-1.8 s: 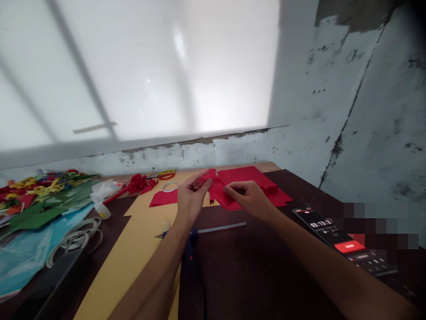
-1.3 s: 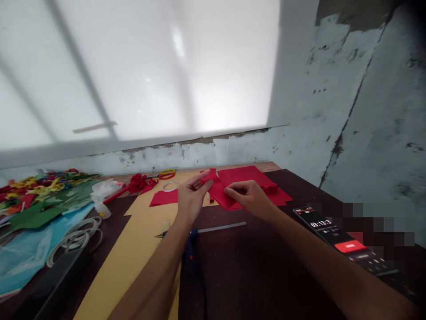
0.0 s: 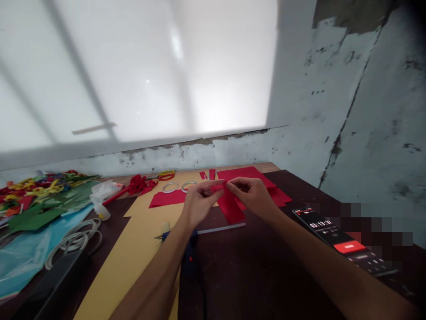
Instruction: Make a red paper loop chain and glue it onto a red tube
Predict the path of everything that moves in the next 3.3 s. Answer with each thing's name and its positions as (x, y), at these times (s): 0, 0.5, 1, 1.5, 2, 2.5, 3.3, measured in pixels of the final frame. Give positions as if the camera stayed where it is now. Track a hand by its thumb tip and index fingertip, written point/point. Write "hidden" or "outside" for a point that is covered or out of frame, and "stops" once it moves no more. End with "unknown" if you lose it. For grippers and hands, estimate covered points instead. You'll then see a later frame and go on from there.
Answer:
small red paper piece: (228, 201) (228, 202) (229, 200) (230, 198) (230, 195) (232, 194) (235, 187)
left hand: (226, 192)/(224, 182) (226, 192)/(226, 184) (220, 186)/(217, 179) (220, 185)/(220, 189) (227, 190)/(225, 196) (231, 193)/(226, 201) (231, 192)/(230, 200)
right hand: (227, 185)/(225, 189) (226, 189)/(224, 190) (228, 184)/(227, 184) (230, 182)/(228, 183) (231, 180)/(231, 181) (236, 178)/(235, 181) (242, 172)/(242, 175)

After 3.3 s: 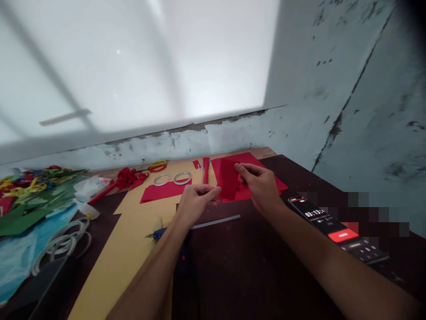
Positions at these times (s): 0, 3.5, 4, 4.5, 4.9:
small red paper piece: (228, 181) (229, 184) (226, 191) (219, 194) (215, 200)
right hand: (236, 165)/(236, 167) (235, 169)/(236, 171) (228, 176)/(231, 178) (223, 181)/(227, 181) (220, 185)/(222, 186)

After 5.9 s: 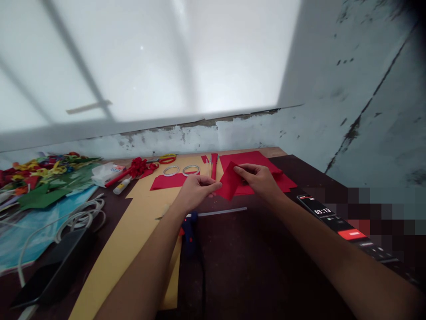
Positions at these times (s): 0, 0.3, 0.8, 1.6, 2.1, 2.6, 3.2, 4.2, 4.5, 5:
small red paper piece: (230, 181) (227, 180) (223, 175) (220, 176) stops
left hand: (223, 184)/(219, 191) (218, 179)/(216, 186) (220, 178)/(217, 165) (219, 174)/(219, 167) (221, 176)/(220, 169) (220, 173)/(219, 169) (220, 173)/(218, 170) (219, 172)/(217, 168) stops
right hand: (233, 168)/(233, 169) (234, 167)/(234, 168) (233, 168)/(235, 168) (232, 172)/(229, 161) (229, 173)/(228, 168) stops

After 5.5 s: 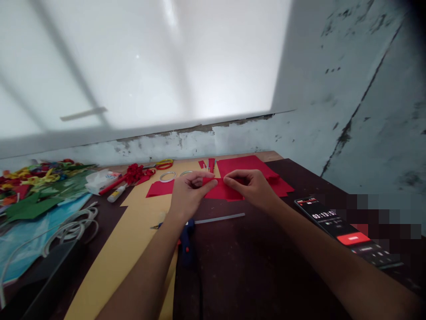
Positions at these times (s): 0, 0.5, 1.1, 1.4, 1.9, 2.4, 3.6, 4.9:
left hand: (218, 182)/(214, 177) (223, 189)/(221, 182) (220, 185)/(217, 178) (219, 184)/(217, 174) (219, 188)/(222, 183) (218, 186)/(220, 180) (219, 187)/(218, 176) (219, 183)/(220, 182)
right hand: (225, 179)/(223, 182) (225, 184)/(223, 187) (228, 179)/(225, 182) (229, 178)/(226, 181) (227, 180)/(225, 183) (227, 185)/(227, 176) (232, 185)/(226, 176) (238, 177)/(239, 185)

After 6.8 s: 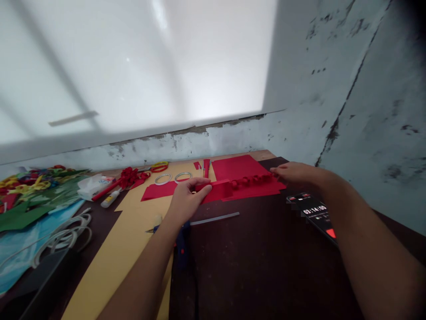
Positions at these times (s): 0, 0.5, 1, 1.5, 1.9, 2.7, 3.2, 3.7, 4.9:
left hand: (211, 186)/(212, 183) (213, 185)/(213, 181) (211, 182)/(212, 180) (213, 183)/(213, 181) (214, 184)/(212, 181) (209, 181)/(207, 176) (210, 180)/(208, 176) stops
right hand: (269, 171)/(276, 180) (225, 189)/(221, 169) (219, 182)/(219, 178) (220, 182)/(218, 179) (221, 180)/(219, 179) (222, 175)/(222, 168) (222, 174)/(220, 167) (221, 176)/(221, 173) (224, 179)/(223, 179)

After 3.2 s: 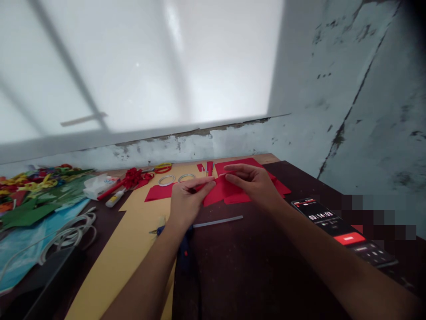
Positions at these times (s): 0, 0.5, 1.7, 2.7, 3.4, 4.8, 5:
small red paper piece: (217, 190) (217, 190) (221, 191) (222, 186) (218, 207) (219, 200) (219, 192)
left hand: (215, 183)/(213, 178) (215, 183)/(214, 180) (217, 187)/(214, 181) (209, 181)/(206, 176) (220, 196)/(221, 197) (219, 187)/(212, 200) (226, 198)/(218, 192)
right hand: (227, 177)/(225, 170) (226, 179)/(226, 175) (229, 182)/(228, 181) (232, 175)/(230, 174) (225, 190)/(218, 185) stops

